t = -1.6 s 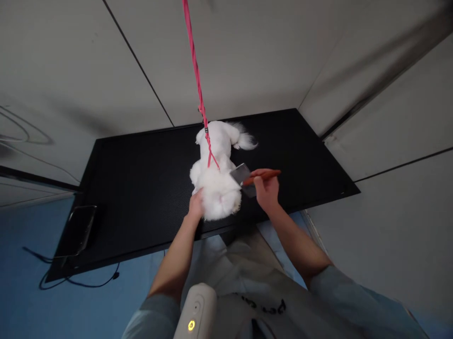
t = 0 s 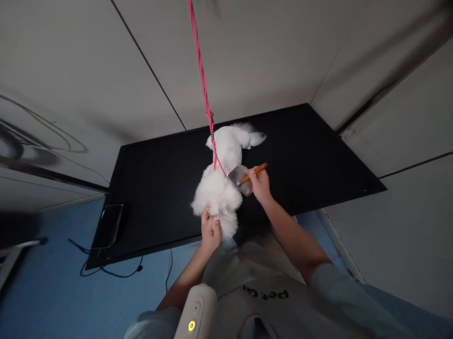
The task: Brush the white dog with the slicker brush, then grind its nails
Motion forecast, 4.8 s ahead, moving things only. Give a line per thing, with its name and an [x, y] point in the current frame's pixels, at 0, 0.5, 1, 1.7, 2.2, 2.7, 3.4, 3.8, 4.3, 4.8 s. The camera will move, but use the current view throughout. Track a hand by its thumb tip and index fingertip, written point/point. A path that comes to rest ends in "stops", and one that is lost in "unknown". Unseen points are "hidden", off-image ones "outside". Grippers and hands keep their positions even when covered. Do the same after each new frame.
slicker brush with wooden handle: [245, 179] [228, 189] [231, 189] [246, 177] [241, 179] [231, 190] [242, 176] [242, 187] [239, 192] [256, 181]
fluffy white dog: [223, 177] [220, 174] [225, 173] [221, 174] [219, 174] [220, 173] [220, 172] [229, 169] stops
left hand: [216, 221]/[220, 222] [210, 216]/[216, 213] [208, 213]/[215, 211] [205, 211]/[214, 211] [199, 206]/[205, 199] [196, 203]/[204, 205] [195, 200]/[202, 203] [225, 192]/[214, 180] unknown
right hand: [244, 176]/[244, 177] [234, 178]/[233, 179] [239, 178]/[240, 177] [243, 180]/[243, 179] [243, 181]/[243, 181] [241, 179]/[241, 180] [245, 174]/[244, 175] [253, 171]/[254, 172] [250, 179]/[249, 179] [254, 182]/[254, 181]

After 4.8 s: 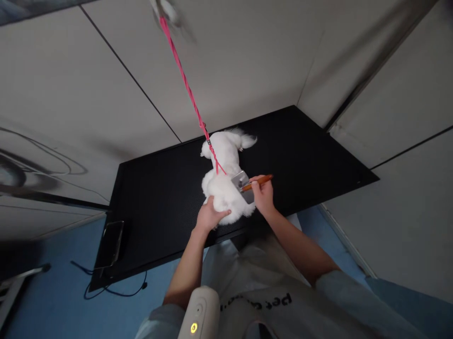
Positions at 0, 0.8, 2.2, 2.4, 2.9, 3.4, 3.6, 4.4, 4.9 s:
slicker brush with wooden handle: [249, 185] [256, 189] [251, 181] [246, 205] [246, 180] [255, 182] [267, 203] [263, 190] [245, 193]
fluffy white dog: [225, 175] [227, 185] [227, 184] [228, 186] [230, 189] [226, 181] [230, 171] [233, 192] [225, 207]
pink grooming leash: [192, 98] [192, 98] [192, 98] [192, 98] [192, 98] [192, 98] [210, 106] [203, 127] [203, 127]
left hand: [228, 211]/[218, 202] [232, 225]/[228, 215] [239, 230]/[243, 220] [239, 231]/[245, 222] [235, 227]/[237, 221] [237, 200]/[242, 196] [232, 181]/[237, 186] [268, 229]/[261, 235] [256, 259]/[251, 266]
right hand: [247, 185]/[247, 184] [255, 187]/[254, 188] [249, 181]/[250, 180] [251, 182]/[252, 180] [242, 168]/[243, 167] [255, 171]/[257, 173] [265, 189]/[264, 193] [265, 182]/[266, 184] [240, 200]/[240, 200]

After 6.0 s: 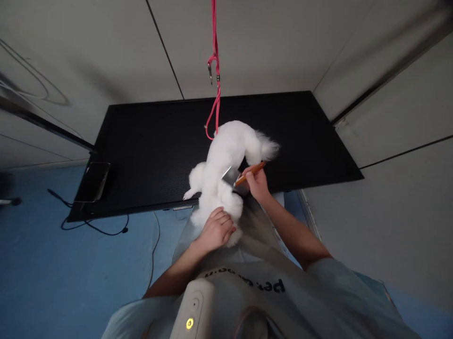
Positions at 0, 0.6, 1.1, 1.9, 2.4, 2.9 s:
slicker brush with wooden handle: [241, 177] [236, 192] [238, 185] [242, 159] [228, 180] [233, 184]
left hand: [232, 226]/[230, 231] [224, 228]/[226, 231] [222, 228]/[225, 230] [213, 197]/[213, 188] [223, 199]/[210, 188] [234, 204]/[229, 193]
right hand: [242, 173]/[241, 175] [240, 178]/[241, 179] [240, 178]/[241, 178] [243, 158]/[241, 162] [234, 163]/[236, 163] [235, 173]/[238, 172]

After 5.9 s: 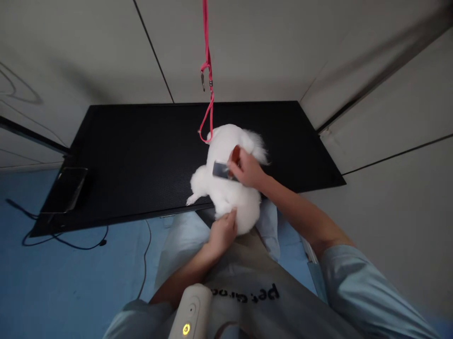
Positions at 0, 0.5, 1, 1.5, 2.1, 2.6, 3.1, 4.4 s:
slicker brush with wooden handle: [228, 167] [221, 172] [215, 195] [229, 187] [248, 183] [252, 193] [239, 207] [255, 188]
left hand: [231, 223]/[234, 209] [233, 221]/[237, 204] [234, 222]/[239, 207] [235, 225]/[240, 211] [235, 228]/[240, 216] [226, 206]/[228, 209] [240, 217]/[238, 208] [225, 204]/[228, 205]
right hand: [224, 170]/[226, 168] [219, 172]/[223, 170] [214, 185]/[219, 181] [231, 178]/[234, 175] [244, 184]/[246, 182] [250, 189]/[253, 187] [248, 190]/[251, 188] [257, 183]/[259, 182]

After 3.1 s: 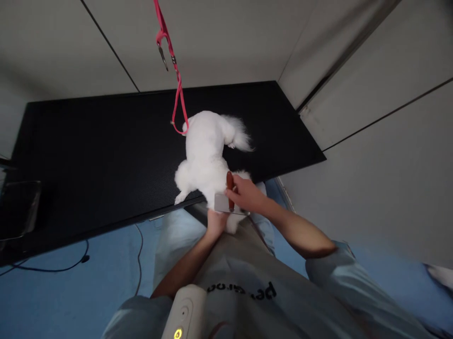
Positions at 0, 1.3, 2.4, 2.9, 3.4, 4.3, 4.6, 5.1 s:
slicker brush with wooden handle: [226, 196] [241, 174] [234, 191] [217, 162] [215, 168] [206, 176] [218, 152] [206, 172]
left hand: [230, 205]/[227, 197] [213, 195]/[217, 195] [228, 201]/[228, 199] [235, 208]/[232, 207] [229, 208]/[227, 203] [182, 195]/[183, 185] [213, 192]/[213, 185] [219, 199]/[223, 198]
right hand: [234, 177]/[237, 175] [242, 169]/[244, 167] [241, 177]/[243, 174] [214, 169]/[218, 164] [213, 167]/[217, 164] [211, 155]/[214, 153] [221, 144]/[224, 143] [208, 155]/[210, 153]

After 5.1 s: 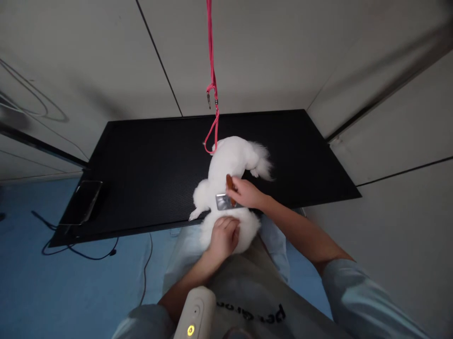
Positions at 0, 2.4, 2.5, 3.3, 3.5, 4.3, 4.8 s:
slicker brush with wooden handle: [228, 196] [215, 218] [226, 199] [232, 197] [235, 190] [221, 207] [215, 219]
fluffy white dog: [224, 186] [215, 190] [214, 187] [216, 188] [215, 188] [216, 190] [216, 191]
left hand: [237, 225]/[240, 224] [193, 236]/[188, 247] [195, 235]/[192, 244] [194, 223]/[198, 219] [196, 224]/[200, 219] [201, 226]/[200, 212] [202, 230]/[200, 211]
right hand: [232, 180]/[235, 178] [226, 202]/[227, 199] [233, 196]/[231, 193] [235, 198]/[237, 194] [233, 199]/[234, 196] [229, 202]/[229, 199] [223, 204]/[223, 201]

